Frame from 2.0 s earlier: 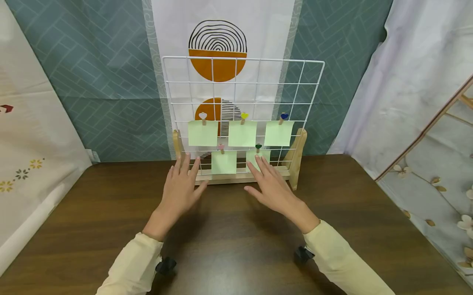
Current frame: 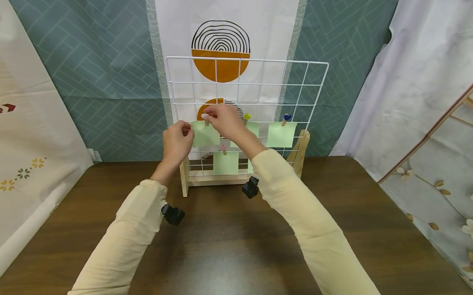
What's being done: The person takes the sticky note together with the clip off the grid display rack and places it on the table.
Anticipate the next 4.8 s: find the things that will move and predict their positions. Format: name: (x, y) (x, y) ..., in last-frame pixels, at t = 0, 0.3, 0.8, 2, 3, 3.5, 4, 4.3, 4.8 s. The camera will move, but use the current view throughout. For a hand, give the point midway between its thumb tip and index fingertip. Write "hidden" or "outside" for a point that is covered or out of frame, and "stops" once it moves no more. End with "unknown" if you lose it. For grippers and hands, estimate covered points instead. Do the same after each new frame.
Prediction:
light green sticky note: (206, 134) (206, 135) (206, 135) (204, 144) (192, 175) (185, 193) (174, 203) (165, 208) (160, 211)
white heart clip: (205, 119) (206, 119) (205, 113) (237, 123) (266, 156) (284, 170) (297, 179) (304, 187) (310, 192)
left hand: (188, 129) (188, 129) (188, 129) (185, 142) (174, 172) (168, 189) (159, 198) (150, 203) (145, 207)
right hand: (200, 115) (200, 116) (201, 110) (231, 120) (262, 155) (280, 168) (294, 178) (302, 183) (307, 190)

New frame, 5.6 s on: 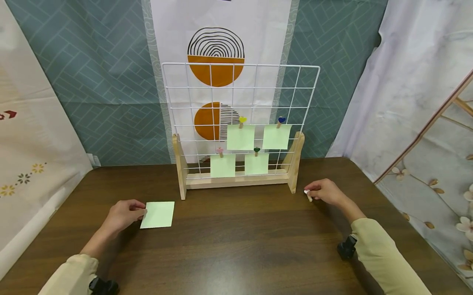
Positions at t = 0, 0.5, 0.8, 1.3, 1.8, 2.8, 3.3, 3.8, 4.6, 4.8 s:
left hand: (142, 212) (139, 207) (137, 204) (154, 188) (178, 170) (219, 144) (226, 134) stops
right hand: (305, 193) (307, 191) (309, 182) (302, 169) (289, 152) (250, 124) (242, 117) (236, 117) stops

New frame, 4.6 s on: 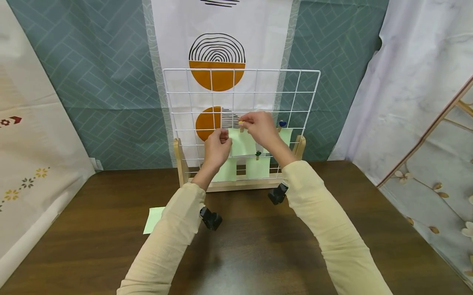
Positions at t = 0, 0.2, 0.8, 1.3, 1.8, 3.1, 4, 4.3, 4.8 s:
light green sticky note: (242, 142) (242, 142) (240, 145) (232, 156) (219, 166) (198, 214) (192, 221) stops
yellow heart clip: (242, 125) (242, 125) (239, 119) (249, 125) (257, 138) (302, 182) (318, 196) stops
left hand: (227, 136) (227, 135) (226, 135) (216, 149) (203, 161) (186, 204) (177, 210) stops
right hand: (237, 122) (238, 121) (234, 118) (244, 123) (253, 136) (299, 178) (314, 195) stops

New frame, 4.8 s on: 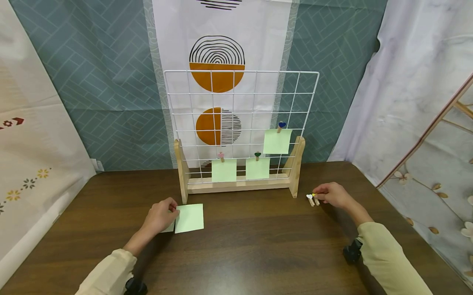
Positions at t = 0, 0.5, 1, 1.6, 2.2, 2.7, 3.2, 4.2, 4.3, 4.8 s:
left hand: (175, 211) (173, 207) (171, 197) (196, 186) (235, 159) (254, 145) (261, 144) (264, 141) (264, 142) (257, 148)
right hand: (312, 196) (313, 193) (311, 177) (305, 153) (291, 128) (283, 121) (278, 121) (275, 122) stops

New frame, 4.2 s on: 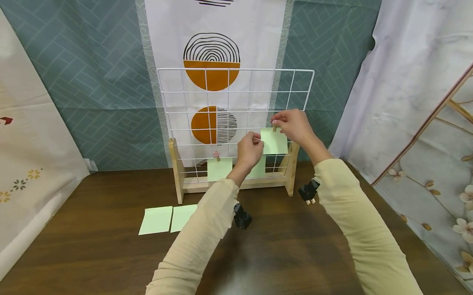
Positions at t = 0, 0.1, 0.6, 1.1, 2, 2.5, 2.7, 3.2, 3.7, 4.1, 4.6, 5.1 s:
light green sticky note: (274, 141) (274, 141) (268, 146) (255, 162) (231, 193) (220, 206) (218, 208) (214, 210) (213, 212) stops
blue heart clip: (275, 125) (275, 125) (274, 120) (274, 129) (290, 160) (309, 174) (313, 180) (317, 191) (316, 195) stops
left hand: (260, 140) (260, 140) (253, 147) (240, 163) (216, 193) (204, 207) (203, 209) (199, 212) (197, 213) (196, 215) (195, 212) (188, 202)
right hand: (270, 121) (271, 120) (270, 120) (271, 128) (288, 159) (307, 172) (311, 177) (314, 189) (314, 194) (314, 195) (315, 193) (304, 179)

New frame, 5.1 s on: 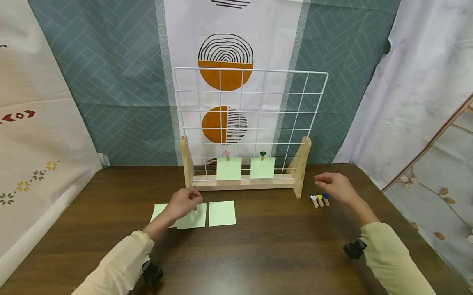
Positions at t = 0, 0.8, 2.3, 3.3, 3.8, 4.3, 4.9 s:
light green sticky note: (228, 169) (228, 169) (228, 169) (228, 170) (233, 179) (240, 189) (248, 203)
pink heart clip: (227, 155) (227, 155) (228, 155) (233, 152) (248, 151) (267, 159) (299, 170)
left hand: (198, 200) (209, 177) (217, 168) (216, 169) (217, 179) (224, 190) (232, 202)
right hand: (314, 181) (263, 168) (222, 152) (229, 149) (243, 149) (264, 156) (296, 167)

